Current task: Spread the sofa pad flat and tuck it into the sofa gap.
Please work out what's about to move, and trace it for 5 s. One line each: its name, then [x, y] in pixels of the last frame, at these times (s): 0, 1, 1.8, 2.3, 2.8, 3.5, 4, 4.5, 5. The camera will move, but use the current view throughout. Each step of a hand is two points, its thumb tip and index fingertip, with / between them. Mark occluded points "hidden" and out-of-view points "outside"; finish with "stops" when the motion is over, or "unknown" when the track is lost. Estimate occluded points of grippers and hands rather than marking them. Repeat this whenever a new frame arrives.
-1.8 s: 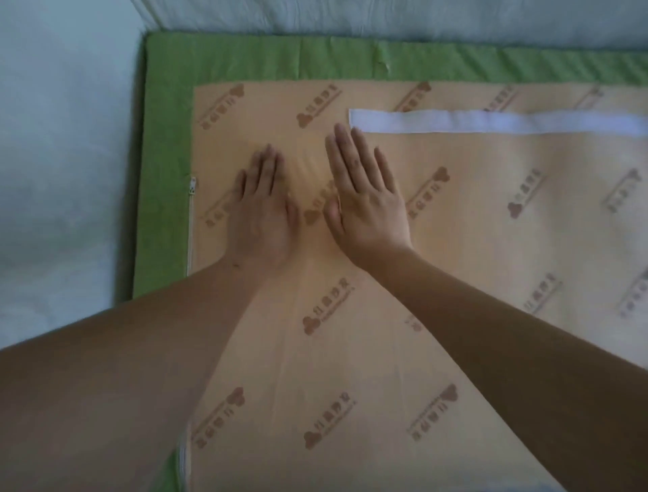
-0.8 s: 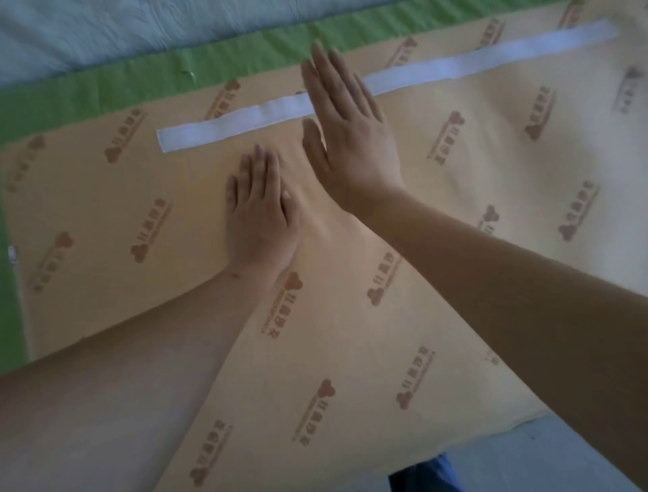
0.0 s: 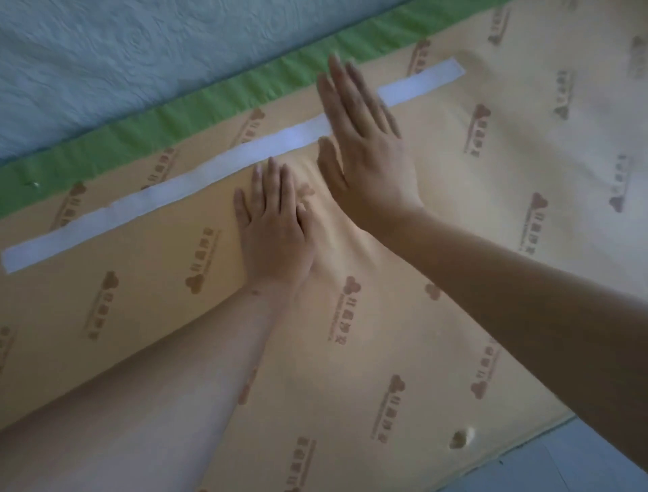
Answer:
tan sofa pad with green border: [329, 279] [399, 231] [534, 167] [564, 134] [580, 127] [556, 157] [483, 184] [411, 228] [352, 268]
left hand: [296, 205]/[279, 168] [438, 158]/[418, 125] [575, 97]/[551, 62] [646, 66]/[628, 27] outside/[640, 25] [619, 130]/[609, 82] [566, 163]/[555, 118] [493, 193]/[474, 149] [377, 242]/[356, 201]
right hand: [334, 145]/[337, 92] [465, 117]/[461, 79] [635, 25]/outside outside outside outside outside [599, 69]/[619, 14] [455, 152]/[466, 99]

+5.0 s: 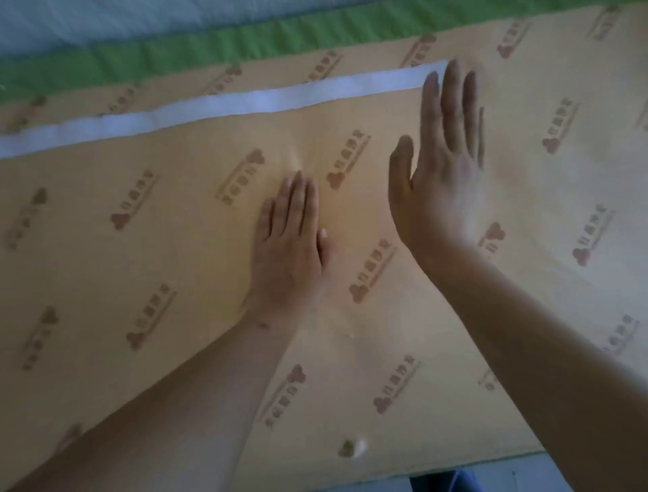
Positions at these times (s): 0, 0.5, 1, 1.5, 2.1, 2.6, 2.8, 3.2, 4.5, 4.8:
tan sofa pad with green border: [283, 249] [236, 269] [208, 277] [177, 280] [12, 320] outside outside outside [6, 372] [68, 326]
left hand: [317, 229]/[306, 181] [220, 260]/[198, 211] [156, 275]/[139, 226] [85, 271]/[67, 222] outside outside outside outside outside [8, 361]/outside
right hand: [412, 152]/[436, 97] [278, 185]/[292, 134] [184, 208]/[201, 156] [113, 237]/[120, 188] outside outside outside outside outside outside

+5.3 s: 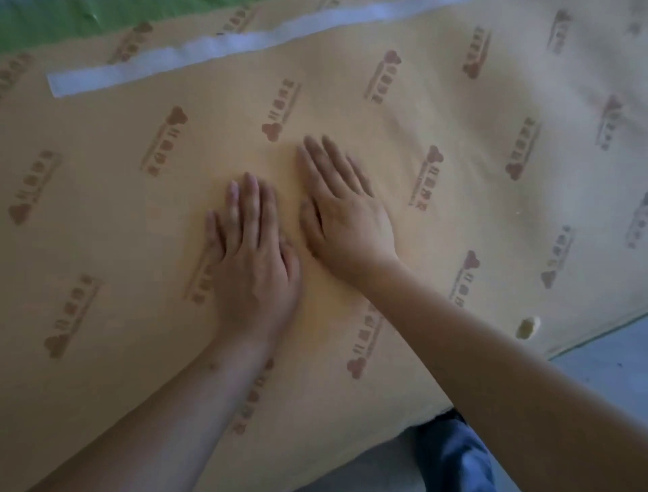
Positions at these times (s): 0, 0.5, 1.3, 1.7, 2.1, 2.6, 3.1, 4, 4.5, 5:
tan sofa pad with green border: [364, 193] [431, 165] [551, 121] [602, 76] outside outside outside outside [614, 107] [539, 148]
left hand: [276, 237]/[260, 189] [411, 183]/[391, 142] [559, 148]/[546, 103] [624, 125]/[611, 83] outside outside outside outside [644, 179]/[647, 134] [573, 236]/[574, 190]
right hand: [301, 185]/[298, 135] [449, 139]/[446, 94] [607, 91]/[599, 55] outside outside outside outside outside outside outside

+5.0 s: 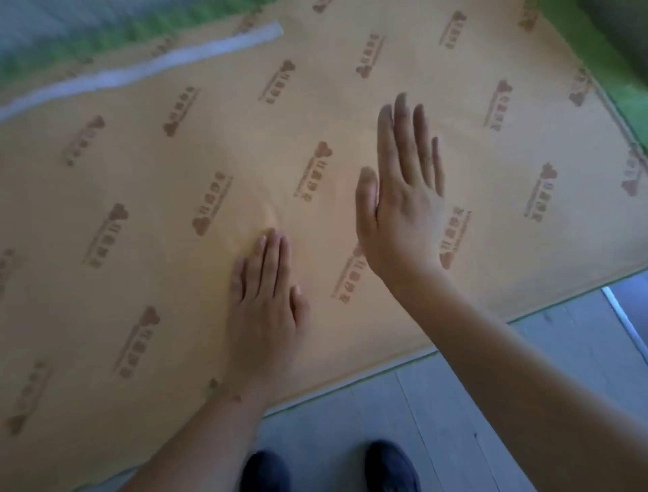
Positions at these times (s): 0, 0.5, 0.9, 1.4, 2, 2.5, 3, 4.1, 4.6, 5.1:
tan sofa pad with green border: [202, 203] [140, 248] [87, 287] outside outside outside outside outside [25, 309] [135, 258]
left hand: [288, 287]/[275, 239] [207, 326]/[175, 280] [110, 339]/[67, 295] outside outside outside outside outside [23, 396]/[8, 353] [172, 340]/[165, 294]
right hand: [373, 179]/[389, 126] [248, 236]/[263, 189] [122, 277]/[125, 223] outside outside outside outside outside [12, 378]/outside [197, 311]/[202, 264]

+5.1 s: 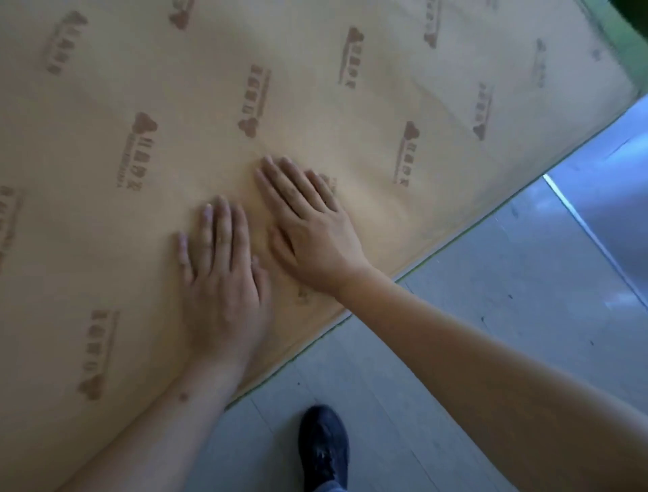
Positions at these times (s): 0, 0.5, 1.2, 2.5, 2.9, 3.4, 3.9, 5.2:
tan sofa pad with green border: [192, 162] [301, 91] outside [506, 6] [376, 102] [282, 191] [124, 278] outside
left hand: [246, 256]/[227, 208] [367, 175]/[357, 130] [493, 97]/[489, 57] [530, 128]/[521, 91] [432, 207]/[410, 172] [308, 300]/[271, 275] [104, 448]/[34, 442] outside
right hand: [276, 212]/[269, 159] [394, 143]/[398, 98] [544, 27]/outside [626, 51]/[637, 12] [533, 113]/[542, 65] [387, 205]/[379, 153] [195, 325]/[151, 281] outside

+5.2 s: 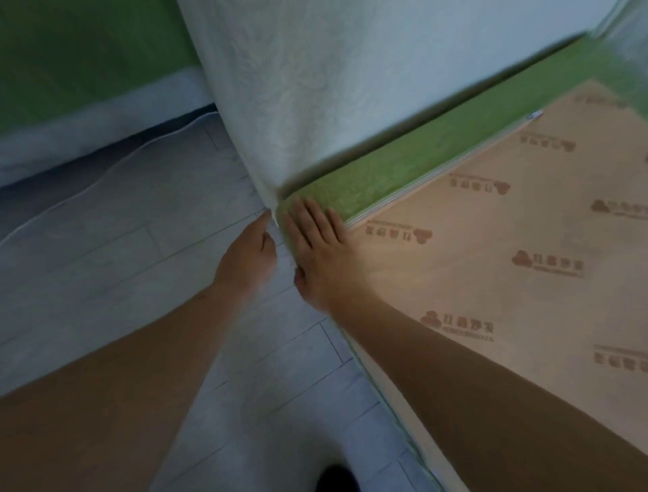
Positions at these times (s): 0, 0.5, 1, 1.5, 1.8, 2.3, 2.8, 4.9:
tan sofa pad with green border: [537, 274] [461, 289] [476, 300] [532, 360] [573, 409] outside outside hidden
left hand: [266, 230]/[268, 208] [213, 256]/[207, 244] [234, 322]/[224, 301] [257, 400]/[239, 371] [297, 463]/[275, 425] outside outside unknown
right hand: [292, 254]/[290, 206] [251, 252]/[243, 223] [301, 299]/[285, 281] [336, 403]/[310, 373] [377, 451]/[356, 410] outside outside unknown

